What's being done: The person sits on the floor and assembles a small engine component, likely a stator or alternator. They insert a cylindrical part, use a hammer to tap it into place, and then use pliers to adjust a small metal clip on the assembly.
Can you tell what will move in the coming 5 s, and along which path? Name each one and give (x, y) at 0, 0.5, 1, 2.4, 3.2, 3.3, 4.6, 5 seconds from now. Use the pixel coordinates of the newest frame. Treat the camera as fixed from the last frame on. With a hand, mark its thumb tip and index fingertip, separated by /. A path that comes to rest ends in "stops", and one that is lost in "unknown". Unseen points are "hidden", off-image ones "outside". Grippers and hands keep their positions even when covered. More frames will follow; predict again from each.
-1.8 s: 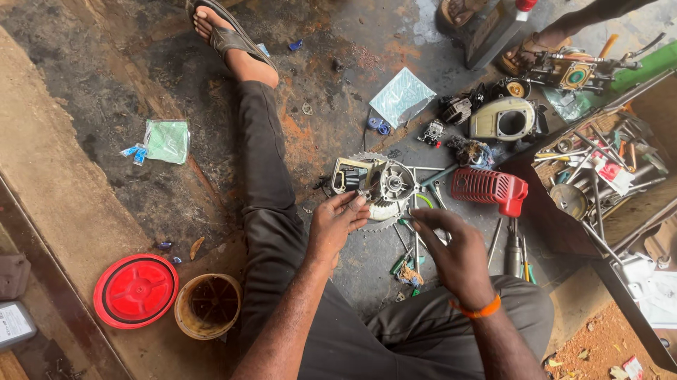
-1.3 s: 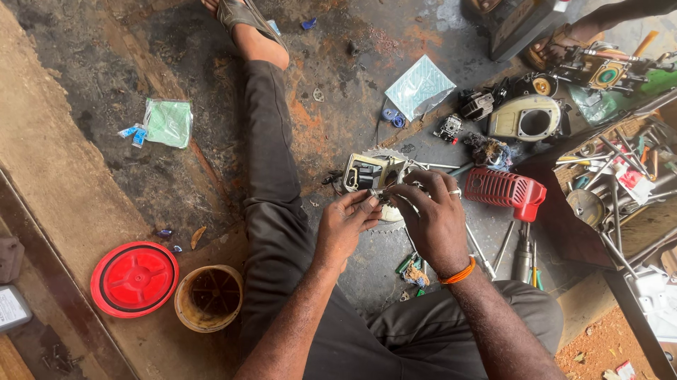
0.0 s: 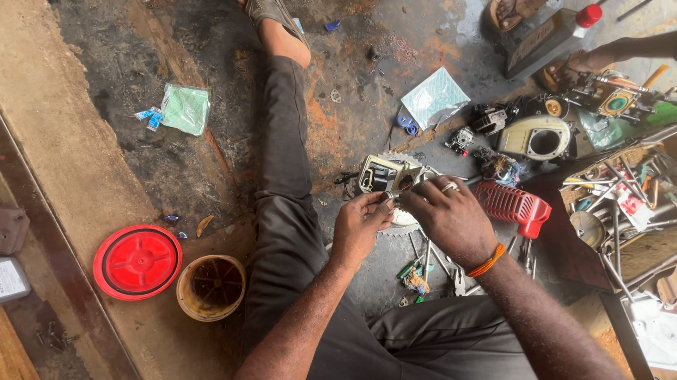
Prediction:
right hand: (418, 211)/(404, 193) (416, 211)/(400, 191) (418, 208)/(402, 193) (411, 204)/(410, 195) (410, 198)/(408, 190) stops

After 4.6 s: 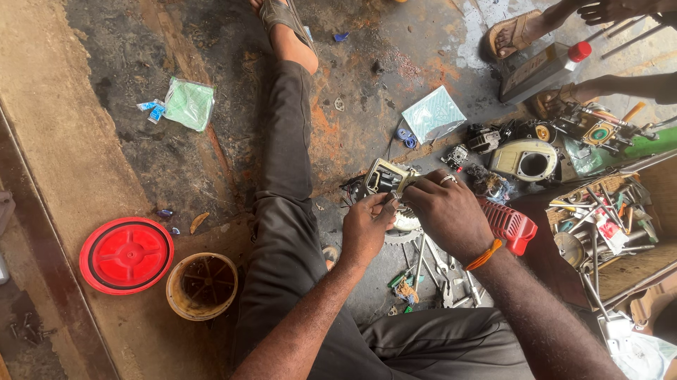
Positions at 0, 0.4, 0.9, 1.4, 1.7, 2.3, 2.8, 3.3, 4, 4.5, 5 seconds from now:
small metal piston with pin: (391, 196) (391, 197) (386, 199) (392, 197) (387, 203) (364, 221) (393, 327) outside (407, 371) (371, 333) (368, 322)
left hand: (395, 202)/(392, 200) (395, 203)/(392, 199) (393, 202)/(392, 196) (394, 203)/(389, 199) (389, 206)/(385, 203) (361, 220)/(364, 221) (392, 343)/(387, 316) outside/(421, 369) outside/(420, 356) (365, 325)/(377, 322) (377, 330)/(375, 308)
right hand: (406, 204)/(406, 195) (409, 205)/(403, 198) (403, 208)/(400, 199) (410, 215)/(410, 196) (412, 217)/(409, 194) (428, 234)/(438, 216) (410, 369)/(418, 347) outside outside/(430, 379) (443, 302)/(452, 297) (467, 252)/(473, 251)

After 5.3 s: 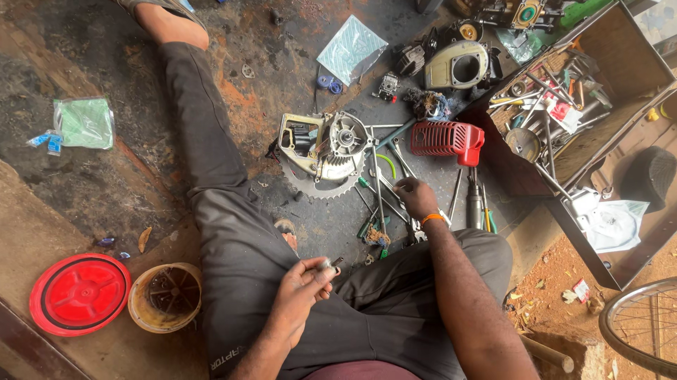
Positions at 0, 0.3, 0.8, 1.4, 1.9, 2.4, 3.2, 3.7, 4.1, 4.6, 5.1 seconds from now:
small metal piston with pin: (327, 268) (323, 261) (323, 262) (304, 262) (312, 273) (338, 276) (384, 293) (380, 298) (378, 290) (379, 296) (380, 288)
small hammer with pink handle: hidden hidden hidden hidden hidden hidden (477, 297) (514, 338) (431, 285) (547, 340) (487, 307)
left hand: (329, 270)/(328, 259) (315, 260)/(327, 251) (322, 265)/(329, 257) (299, 265)/(310, 252) (308, 274)/(316, 254) (337, 280)/(339, 253) (383, 305)/(395, 273) (383, 313)/(389, 278) (386, 308)/(387, 273) (392, 312)/(389, 279) (393, 306)/(392, 269)
right hand: (386, 179)/(391, 177) (375, 195)/(383, 192) (379, 210)/(390, 204) (472, 323)/(489, 285) (508, 243)/(524, 233) (413, 263)/(410, 261) (450, 314)/(466, 298) (451, 312)/(469, 306) (424, 323)/(432, 295) (473, 301)/(482, 292) (449, 308)/(476, 290)

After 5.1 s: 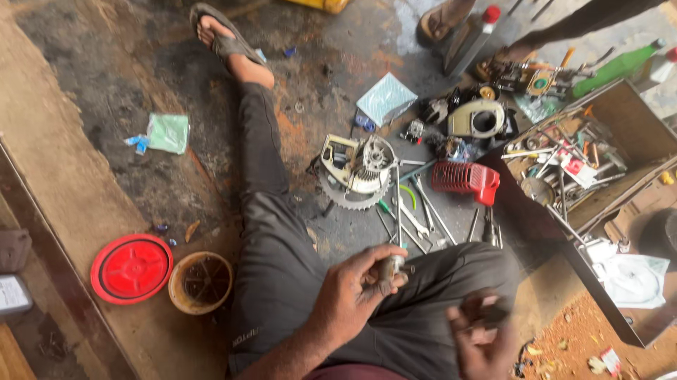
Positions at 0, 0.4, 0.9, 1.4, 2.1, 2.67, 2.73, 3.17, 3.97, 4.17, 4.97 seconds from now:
small metal piston with pin: (392, 267) (386, 261) (391, 262) (389, 265) (392, 275) (388, 274) (386, 271) (393, 255) (338, 211) (329, 182) (327, 169)
small hammer with pink handle: (490, 315) (538, 270) (516, 272) (476, 281) (433, 292) (516, 269) (539, 267) hidden hidden hidden hidden
left hand: (403, 284)/(404, 252) (376, 251)/(393, 253) (381, 251)/(398, 254) (383, 257)/(397, 258) (389, 264)/(400, 264) (382, 261)/(396, 267) (379, 258)/(394, 267) (384, 259)/(399, 243) (340, 220)/(339, 206) (332, 186)/(330, 178) (330, 173)/(328, 162)
right hand: (454, 313)/(480, 298) (500, 291)/(514, 288) (495, 306)/(490, 291) (451, 306)/(451, 278) (437, 324)/(438, 289) (489, 302)/(491, 280) (508, 297)/(514, 281) (493, 296)/(492, 304) (512, 272)/(506, 280) (475, 258)/(506, 255) (348, 185)/(352, 174)

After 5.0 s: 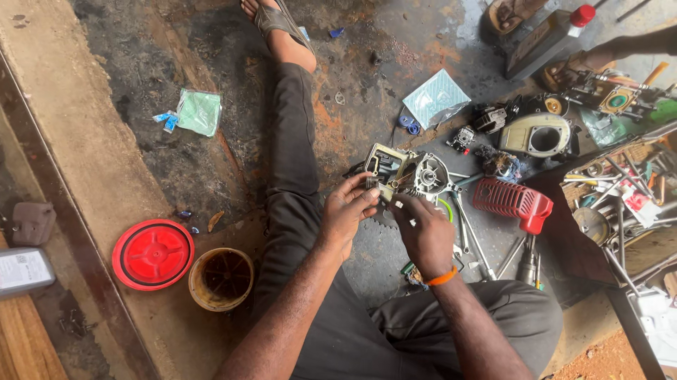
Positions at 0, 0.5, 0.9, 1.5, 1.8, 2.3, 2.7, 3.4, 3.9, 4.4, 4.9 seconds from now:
small metal piston with pin: (371, 185) (379, 183) (383, 183) (387, 183) (387, 186) (379, 190) (377, 194) (369, 198) (368, 202) stops
cream and silver engine crankcase: (407, 174) (407, 174) (407, 174) (402, 176) (400, 178) (394, 193) (392, 194) (390, 195) (384, 197) stops
left hand: (374, 192)/(372, 176) (384, 192)/(377, 174) (389, 191)/(381, 174) (393, 191)/(384, 175) (391, 192)/(385, 178) (374, 197)/(375, 185) (376, 192)/(374, 188) (362, 200)/(367, 192) (362, 205)/(367, 193) (360, 207)/(365, 193) (359, 210)/(363, 197)
right hand: (394, 208)/(399, 196) (400, 191)/(396, 181) (399, 189)/(400, 183) (409, 186)/(414, 157) (420, 202)/(414, 159) (393, 222)/(412, 190) (389, 229)/(409, 192) (386, 229)/(410, 194) (382, 219)/(396, 203) (376, 214)/(395, 203) (374, 213)/(395, 204)

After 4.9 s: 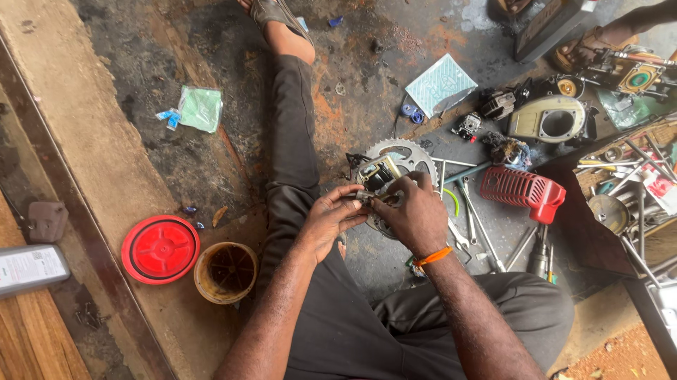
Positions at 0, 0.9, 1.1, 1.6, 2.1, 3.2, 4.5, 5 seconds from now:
right hand: (373, 205)/(394, 195) (373, 205)/(393, 196) (374, 206)/(393, 198) (372, 207)/(386, 199) (372, 209)/(380, 199) (375, 207)/(379, 199) (380, 204)/(384, 198) (394, 202)/(396, 191)

